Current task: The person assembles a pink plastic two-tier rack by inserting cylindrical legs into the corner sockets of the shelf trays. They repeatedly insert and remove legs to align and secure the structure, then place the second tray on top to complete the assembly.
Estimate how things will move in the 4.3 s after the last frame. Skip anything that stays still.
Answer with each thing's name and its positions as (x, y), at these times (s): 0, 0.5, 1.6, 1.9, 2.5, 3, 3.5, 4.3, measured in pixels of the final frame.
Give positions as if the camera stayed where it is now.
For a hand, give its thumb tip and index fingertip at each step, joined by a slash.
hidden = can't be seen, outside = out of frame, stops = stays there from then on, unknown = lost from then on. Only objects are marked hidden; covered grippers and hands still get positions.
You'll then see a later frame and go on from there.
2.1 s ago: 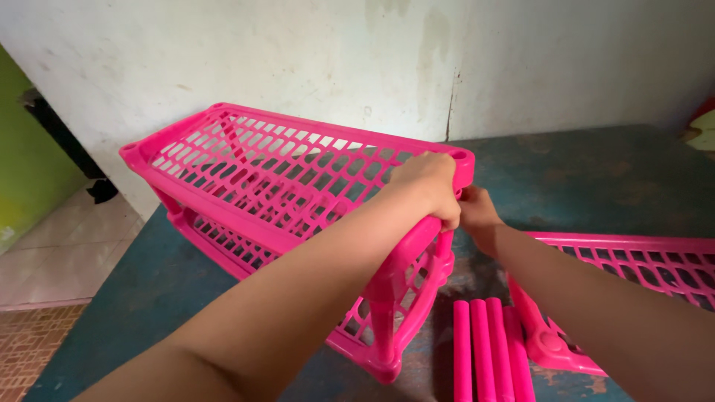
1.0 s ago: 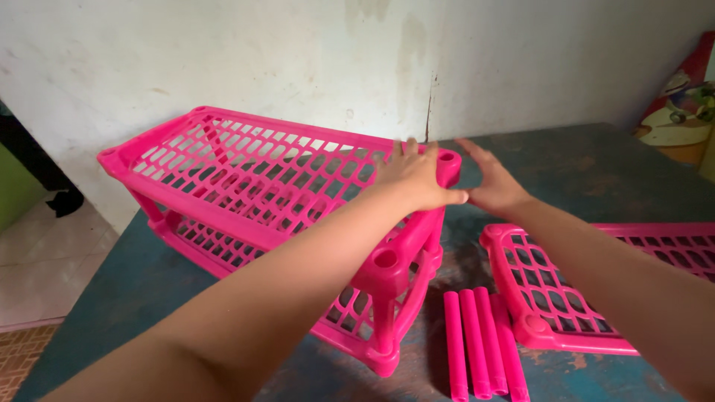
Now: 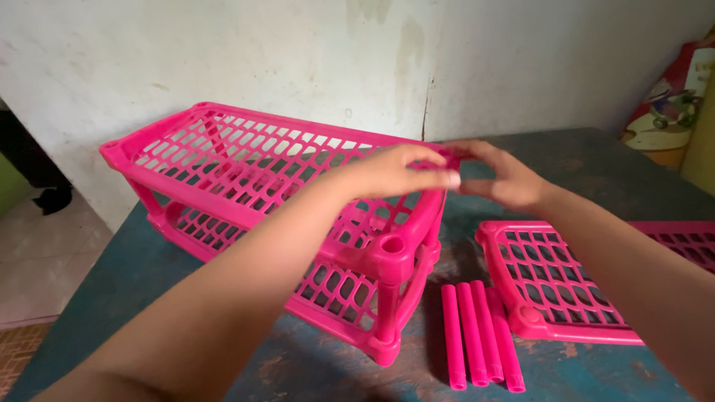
left hand: (452, 185)/(443, 166) (385, 299)/(446, 256) (401, 285)/(432, 241) (404, 281)/(439, 215) (355, 278)/(370, 217) (293, 341)/(299, 274) (178, 294)/(183, 225) outside
right hand: (462, 190)/(444, 148) (454, 222)/(464, 158) (418, 287)/(421, 267) (424, 287)/(422, 265) (440, 286)/(466, 235) (442, 304)/(477, 256) (331, 262)/(394, 207) (38, 293)/(124, 203)

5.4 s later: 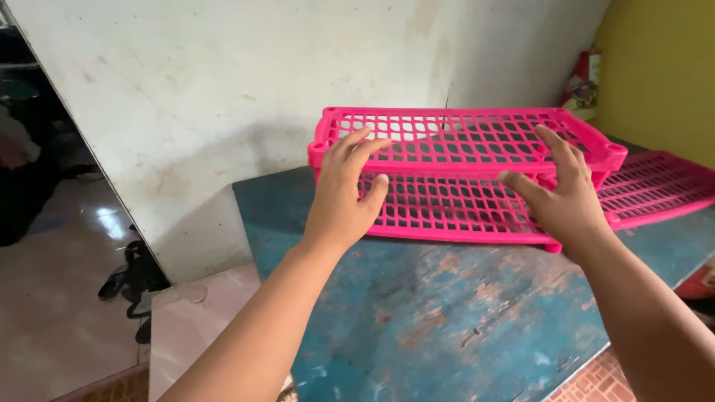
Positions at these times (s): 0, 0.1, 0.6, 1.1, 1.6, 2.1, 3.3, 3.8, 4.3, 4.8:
pink cylindrical leg: (333, 192) (333, 192) (333, 192) (333, 192) (333, 192) (333, 192) (333, 192) (333, 192) (352, 219) (354, 219)
left hand: (382, 179)/(386, 143) (364, 183)/(365, 145) (335, 204)/(337, 166) (337, 194)/(338, 158) (284, 157)/(287, 127) (269, 138)/(273, 115) (304, 161)/(324, 145) (305, 146)/(328, 133) (301, 143)/(323, 134) (314, 137)/(328, 126)
right hand: (505, 179)/(542, 129) (484, 186)/(526, 133) (453, 220)/(503, 159) (437, 215)/(480, 156) (364, 185)/(415, 141) (326, 167)/(370, 129) (358, 173)/(377, 161) (317, 185)/(335, 176) (308, 161)/(314, 160) (329, 157)/(334, 151)

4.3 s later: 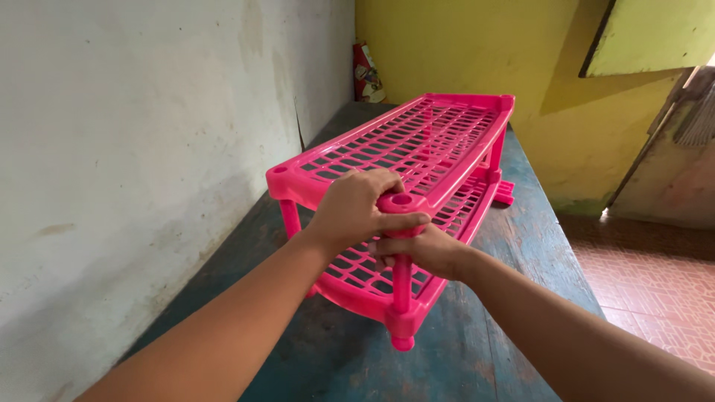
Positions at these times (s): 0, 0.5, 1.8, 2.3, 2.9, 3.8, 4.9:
pink plastic rack with lattice trays: (408, 154) (409, 149) (399, 148) (396, 142) (398, 137) (395, 141) (384, 160)
pink cylindrical leg: (402, 281) (390, 281) (390, 266) (389, 258) (389, 261) (394, 259) (376, 291)
left hand: (427, 226)/(393, 201) (425, 207)/(392, 188) (420, 203)/(387, 196) (421, 195)/(388, 184) (420, 183)/(385, 177) (423, 188)/(395, 179) (397, 274)/(385, 200)
right hand: (375, 249)/(372, 242) (379, 229)/(380, 217) (387, 244)/(382, 232) (377, 233)/(372, 226) (379, 214)/(378, 205) (382, 228)/(381, 222) (405, 228)/(420, 188)

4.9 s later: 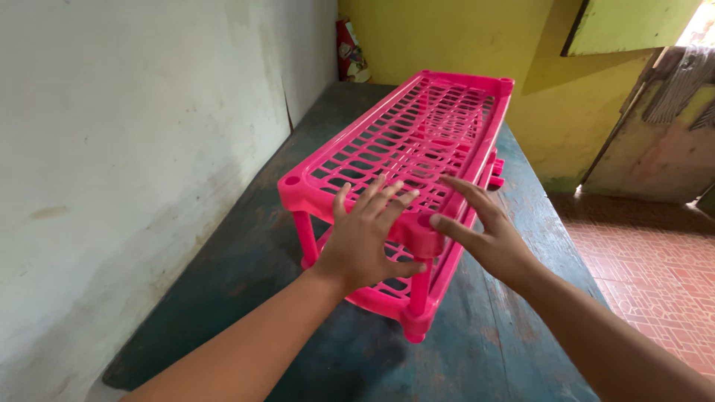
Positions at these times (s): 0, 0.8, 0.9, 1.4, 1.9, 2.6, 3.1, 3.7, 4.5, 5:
pink cylindrical leg: (420, 286) (420, 286) (420, 286) (420, 286) (426, 297) (426, 296) (421, 305) (428, 300) stops
left hand: (426, 271)/(411, 193) (418, 268)/(418, 218) (418, 267)/(415, 216) (428, 274)/(417, 215) (439, 277)/(429, 222) (455, 275)/(420, 228) (456, 263)/(420, 237) (423, 261)/(388, 251) (439, 282)/(428, 220) (450, 290)/(433, 222)
right hand: (434, 223)/(444, 178) (422, 290)/(448, 218) (418, 282)/(453, 209) (412, 274)/(458, 204) (422, 273)/(473, 220) (427, 273)/(412, 256) (416, 268)/(416, 249) (471, 242)/(474, 227) (437, 274)/(439, 217) (443, 280)/(474, 220)

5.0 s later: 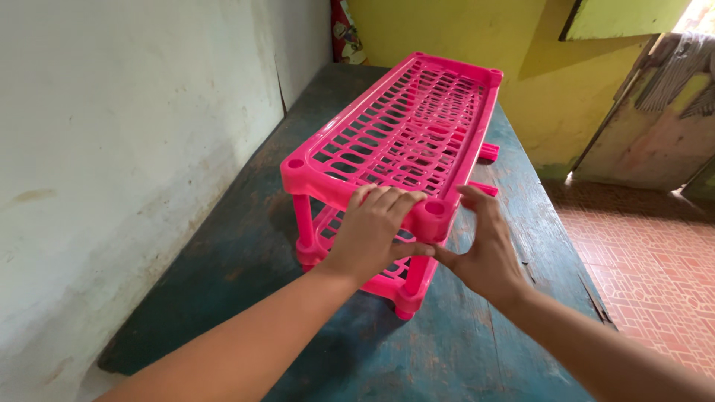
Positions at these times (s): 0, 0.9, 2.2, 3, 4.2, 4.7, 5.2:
pink plastic rack with lattice trays: (408, 130) (402, 123) (399, 117) (409, 121) (409, 124) (404, 127) (399, 125)
pink cylindrical leg: (417, 272) (409, 269) (417, 250) stops
left hand: (437, 255)/(422, 191) (447, 226)/(409, 203) (411, 213)/(383, 178) (442, 228)/(403, 198) (333, 186)/(325, 157) (336, 198)/(331, 167) (368, 201)/(357, 172)
right hand: (431, 248)/(462, 189) (399, 243)/(398, 224) (429, 232)/(445, 209) (483, 219)/(486, 205) (373, 194)/(372, 182) (344, 240)/(338, 225) (393, 218)/(386, 217)

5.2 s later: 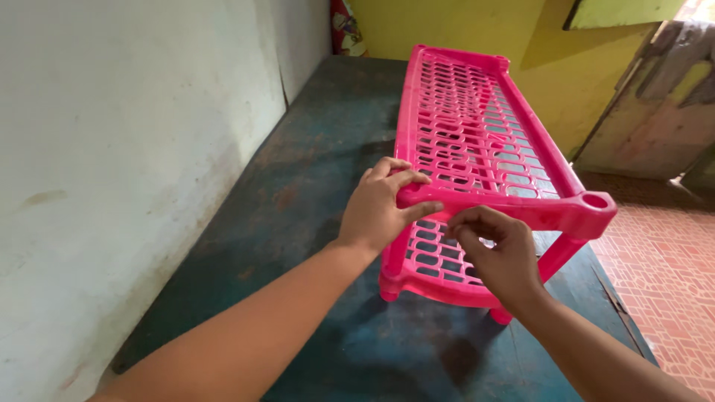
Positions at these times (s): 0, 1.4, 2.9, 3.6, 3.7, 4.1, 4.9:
left hand: (440, 212)/(422, 180) (424, 223)/(421, 179) (421, 217)/(421, 174) (421, 217)/(418, 174) (421, 216)/(418, 176) (417, 215)/(417, 177) (429, 183)/(421, 147)
right hand: (463, 230)/(454, 228) (393, 228)/(391, 232) (382, 233)/(385, 232) (387, 229)/(387, 223) (386, 231)/(385, 221) (383, 221)/(382, 220) (384, 215)/(389, 234)

